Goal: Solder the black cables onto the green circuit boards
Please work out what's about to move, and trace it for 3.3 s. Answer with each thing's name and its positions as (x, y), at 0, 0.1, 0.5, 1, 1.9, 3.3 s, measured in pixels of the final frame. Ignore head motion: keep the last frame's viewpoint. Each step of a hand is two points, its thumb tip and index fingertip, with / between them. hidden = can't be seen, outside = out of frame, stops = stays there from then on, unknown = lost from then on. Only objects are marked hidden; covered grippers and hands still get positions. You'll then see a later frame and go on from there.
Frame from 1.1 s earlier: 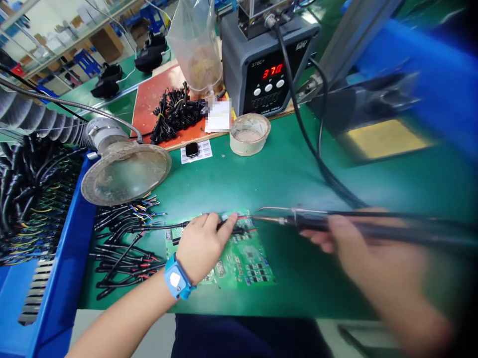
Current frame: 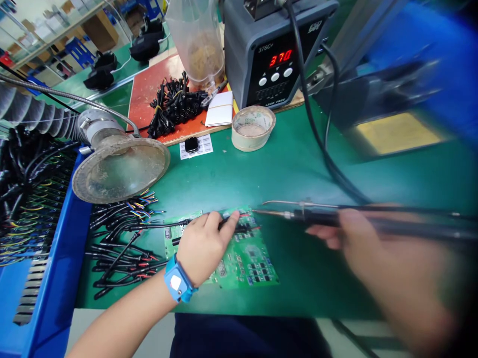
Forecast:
soldering iron: (351, 221) (347, 221) (344, 222) (350, 225) (385, 270) (380, 267)
black cable with red wire: (222, 219) (222, 219) (221, 219) (222, 218) (210, 226) (210, 226)
black cable with red wire: (239, 230) (239, 230) (239, 230) (239, 230) (231, 256) (231, 255)
left hand: (220, 226)/(237, 211) (219, 226)/(237, 212) (224, 227)/(238, 212) (220, 225)/(236, 210) (248, 264)/(248, 246) (251, 264)/(252, 244)
right hand: (336, 208)/(329, 222) (329, 209)/(323, 221) (326, 212)/(322, 222) (335, 211)/(334, 224) (371, 253)/(378, 270) (371, 243)/(385, 272)

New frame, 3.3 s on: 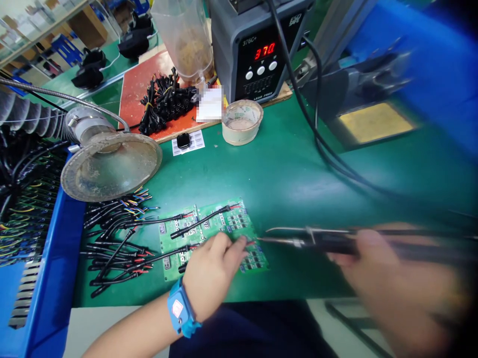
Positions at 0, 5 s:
black cable with red wire: (224, 246) (269, 237)
left hand: (243, 252)/(243, 234) (116, 205)/(124, 196)

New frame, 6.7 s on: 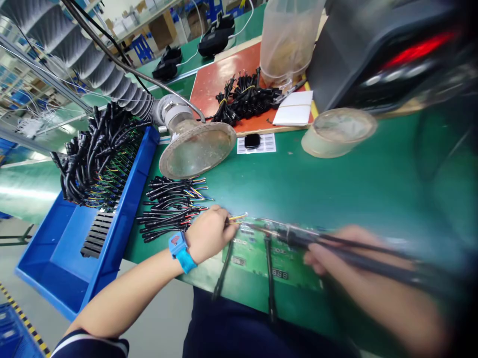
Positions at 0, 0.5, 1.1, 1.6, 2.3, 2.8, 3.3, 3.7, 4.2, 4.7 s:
soldering iron: (340, 253) (337, 254) (333, 254) (337, 247) (338, 247) (337, 249) (343, 245) (338, 248) (346, 243) (344, 246)
black cable with multicolored wires: (226, 221) (227, 220) (227, 219) (227, 220) (229, 226) (230, 225) (232, 224) (230, 226) (232, 227) (201, 236)
left hand: (238, 224)/(230, 228) (239, 224)/(231, 227) (238, 224)/(231, 226) (237, 224)/(232, 226) (243, 229)/(241, 233) (243, 228)/(240, 231) (242, 228)/(237, 232) (239, 227)/(238, 230) (239, 227)/(239, 230) (245, 240)/(248, 234)
right hand: (308, 243)/(319, 253) (303, 244)/(310, 256) (302, 248)/(310, 258) (317, 236)/(323, 250) (315, 238)/(321, 253) (310, 239)/(317, 252) (326, 233)/(337, 251) (312, 238)/(323, 252) (328, 232)/(342, 246) (323, 234)/(334, 248)

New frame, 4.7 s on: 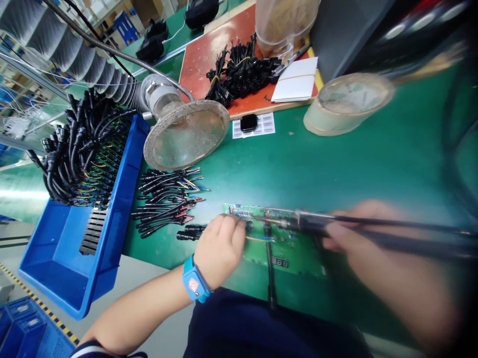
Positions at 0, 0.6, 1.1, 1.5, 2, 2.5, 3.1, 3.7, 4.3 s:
soldering iron: (351, 232) (346, 234) (382, 227) (434, 255) (413, 262) (410, 263) (427, 263) (426, 264) (418, 262)
black cable with multicolored wires: (196, 230) (196, 230) (212, 250) (232, 277) stops
black cable with multicolored wires: (224, 236) (225, 235) (233, 221) (239, 216) (243, 223) (245, 222) (250, 222) (245, 236) (245, 237)
left hand: (243, 231)/(246, 223) (241, 229)/(245, 223) (252, 223)/(252, 216) (257, 213)/(264, 208) (275, 221)/(271, 225) (273, 219)/(270, 225) (271, 219)/(268, 225) (279, 226)/(279, 226) (280, 224)/(277, 225)
right hand: (327, 220)/(339, 234) (325, 223)/(341, 239) (370, 219)/(407, 225) (417, 242)/(454, 256) (391, 247)/(400, 265) (386, 249)/(397, 266) (414, 247)/(424, 272) (407, 246)/(420, 270) (398, 245)/(412, 267)

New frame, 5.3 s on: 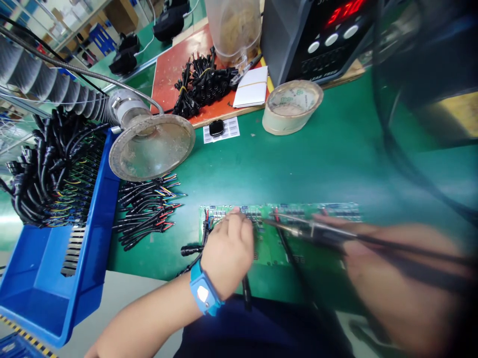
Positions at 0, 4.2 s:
soldering iron: (355, 244) (439, 228)
black cable with multicolored wires: (217, 244) (194, 255)
right hand: (338, 235)/(360, 246) outside

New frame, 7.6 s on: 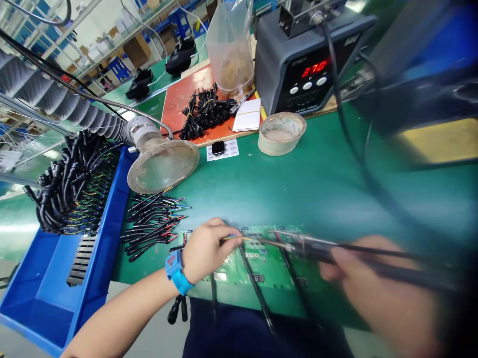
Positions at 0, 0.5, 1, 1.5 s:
left hand: (241, 239)/(245, 238) (242, 238)/(239, 240) (241, 237)/(239, 242) (242, 234)/(237, 249)
right hand: (336, 243)/(346, 262) (327, 248)/(337, 267) (332, 246)/(343, 263) (335, 237)/(353, 256)

